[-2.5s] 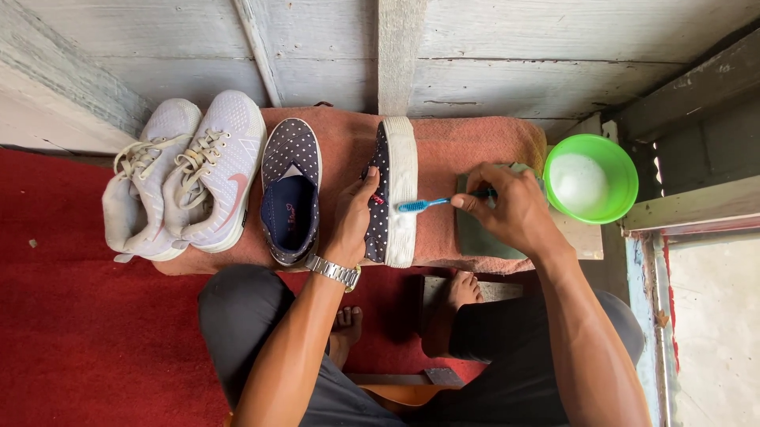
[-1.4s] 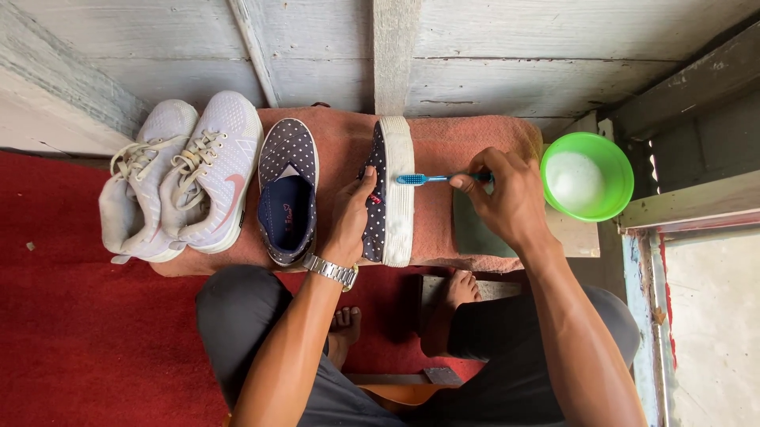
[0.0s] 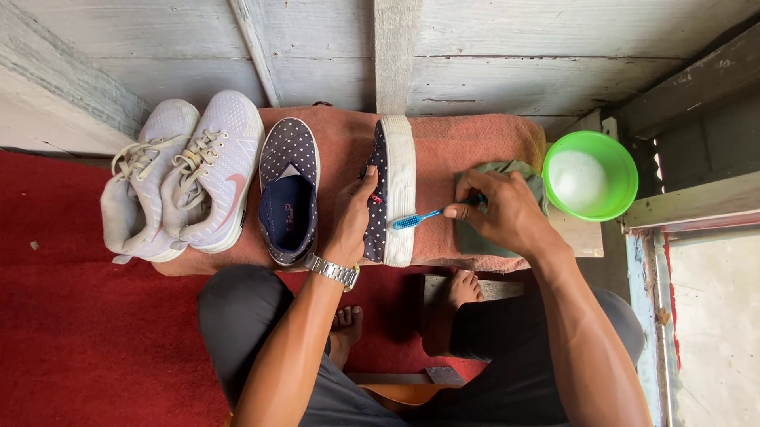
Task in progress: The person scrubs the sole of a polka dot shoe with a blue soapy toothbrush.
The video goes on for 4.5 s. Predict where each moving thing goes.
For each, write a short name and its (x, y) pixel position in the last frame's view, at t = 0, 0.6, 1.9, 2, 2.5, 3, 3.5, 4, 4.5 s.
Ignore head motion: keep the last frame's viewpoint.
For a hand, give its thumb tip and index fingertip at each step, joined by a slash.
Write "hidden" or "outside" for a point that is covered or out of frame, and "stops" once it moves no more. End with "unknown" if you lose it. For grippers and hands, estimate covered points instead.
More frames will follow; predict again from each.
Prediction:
blue toothbrush: (436, 213) (439, 199) (450, 175) (446, 183) stops
right hand: (445, 214)/(462, 201) (449, 199)/(468, 187) (464, 178)/(485, 169) (456, 186)/(476, 175) (463, 182)/(483, 173) (467, 179)/(486, 172) (460, 182)/(478, 173) stops

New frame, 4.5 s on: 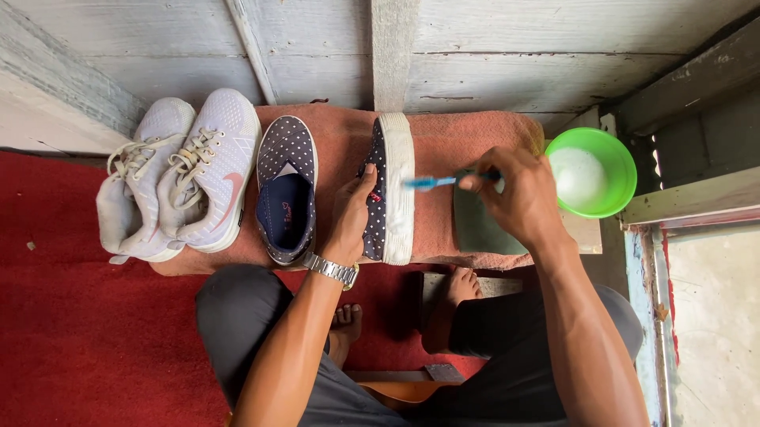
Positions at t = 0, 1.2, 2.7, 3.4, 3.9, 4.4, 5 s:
blue toothbrush: (448, 181) (444, 207) (446, 195) (438, 263) (438, 204) (437, 214) (438, 237)
right hand: (460, 183)/(478, 173) (456, 204)/(469, 195) (457, 195)/(473, 184) (454, 263)/(458, 256) (459, 212)/(458, 204) (456, 222)/(454, 213) (460, 242)/(456, 236)

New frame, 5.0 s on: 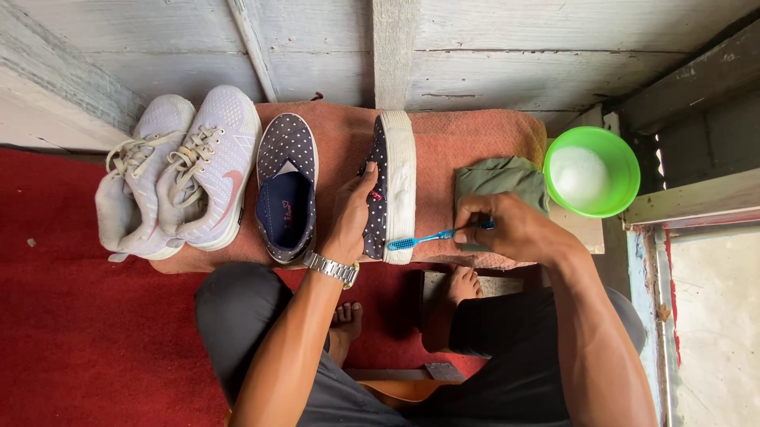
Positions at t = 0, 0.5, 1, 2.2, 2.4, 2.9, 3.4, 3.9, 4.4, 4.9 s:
blue toothbrush: (438, 236) (440, 227) (442, 210) (446, 211) (442, 225) (446, 205) (442, 223) (444, 212) (440, 211) (446, 218)
left hand: (382, 151)/(380, 185) (382, 149)/(379, 185) (381, 150)/(378, 185) (375, 147)/(377, 180) (374, 147)/(375, 180) (370, 136)/(372, 172) (366, 159)/(359, 191) (346, 184)/(350, 165) (357, 168)/(362, 145) (358, 166)/(372, 143)
right hand: (461, 241)/(457, 235) (467, 230)/(460, 228) (472, 219)/(466, 212) (475, 218)/(469, 214) (471, 229)/(465, 229) (476, 211)/(471, 212) (473, 229)/(466, 230) (471, 214)/(467, 215) (453, 202)/(472, 227) (457, 218)/(472, 231)

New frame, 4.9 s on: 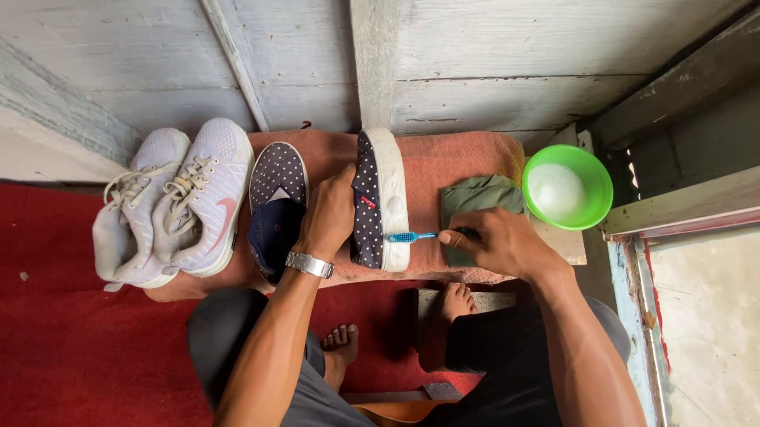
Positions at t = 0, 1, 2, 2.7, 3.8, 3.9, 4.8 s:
blue toothbrush: (432, 235) (431, 237) (431, 254) (429, 253) (427, 243) (426, 240) (425, 213)
right hand: (442, 234)/(458, 246) (460, 239)/(445, 237) (451, 256)/(446, 252) (452, 254)/(443, 254) (441, 243)/(440, 241) (438, 236)/(437, 236) (432, 210)/(438, 212)

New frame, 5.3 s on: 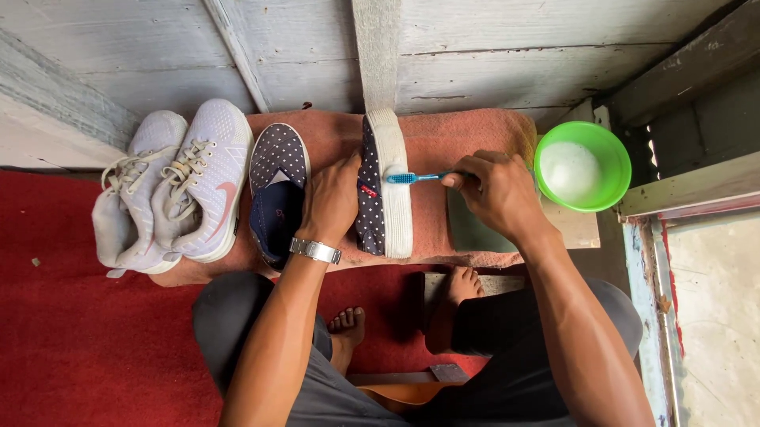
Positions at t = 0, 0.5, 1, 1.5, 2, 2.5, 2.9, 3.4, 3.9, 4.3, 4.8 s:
navy polka dot slip-on shoe: (385, 185) (384, 186) (384, 185) (385, 186) (385, 184) (385, 185) (385, 185) (385, 186) (384, 186) (383, 186) (387, 203)
blue toothbrush: (433, 177) (432, 206) (434, 197) (431, 222) (437, 198) (433, 236) (432, 227) (436, 195) (430, 207) (433, 210) (436, 195)
left hand: (347, 178)/(361, 158) (347, 177)/(362, 156) (346, 176)/(361, 158) (346, 178)/(361, 159) (347, 177)/(362, 158) (347, 176)/(362, 158) (346, 177)/(362, 158) (348, 178)/(362, 163) (348, 181)/(359, 148) (356, 168)/(368, 131) (358, 187)/(376, 141)
right hand: (449, 177)/(454, 179) (445, 203)/(448, 206) (446, 195)/(452, 198) (445, 216)/(447, 219) (454, 197)/(455, 198) (445, 231)/(445, 230) (446, 223)/(445, 223) (452, 194)/(457, 194) (446, 205)/(448, 207) (449, 207)/(453, 211) (451, 194)/(456, 193)

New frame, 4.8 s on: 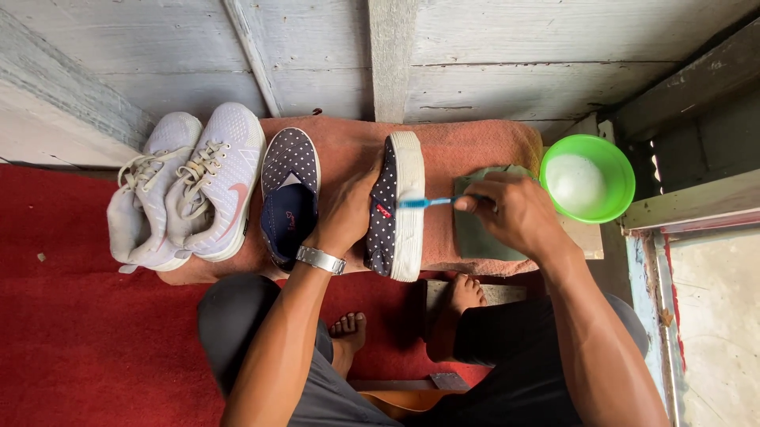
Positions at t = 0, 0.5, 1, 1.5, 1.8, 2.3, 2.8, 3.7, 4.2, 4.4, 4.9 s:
blue toothbrush: (444, 202) (446, 180) (450, 179) (444, 170) (439, 174) (433, 144) (435, 137) (438, 137) (435, 146) (442, 120) (434, 128)
left hand: (368, 191)/(386, 147) (362, 194)/(366, 174) (361, 197)/(369, 177) (363, 196)/(371, 177) (361, 198)/(369, 177) (359, 200)/(368, 180) (360, 201)/(368, 182) (360, 203)/(367, 179) stops
right hand: (459, 201)/(463, 200) (462, 182)/(465, 183) (464, 178)/(466, 175) (460, 169)/(461, 172) (453, 171)/(456, 174) (449, 144)/(449, 148) (455, 140)/(455, 143) (454, 137)/(456, 141) (450, 140)/(454, 151) (456, 121)/(463, 131) (450, 125)/(456, 131)

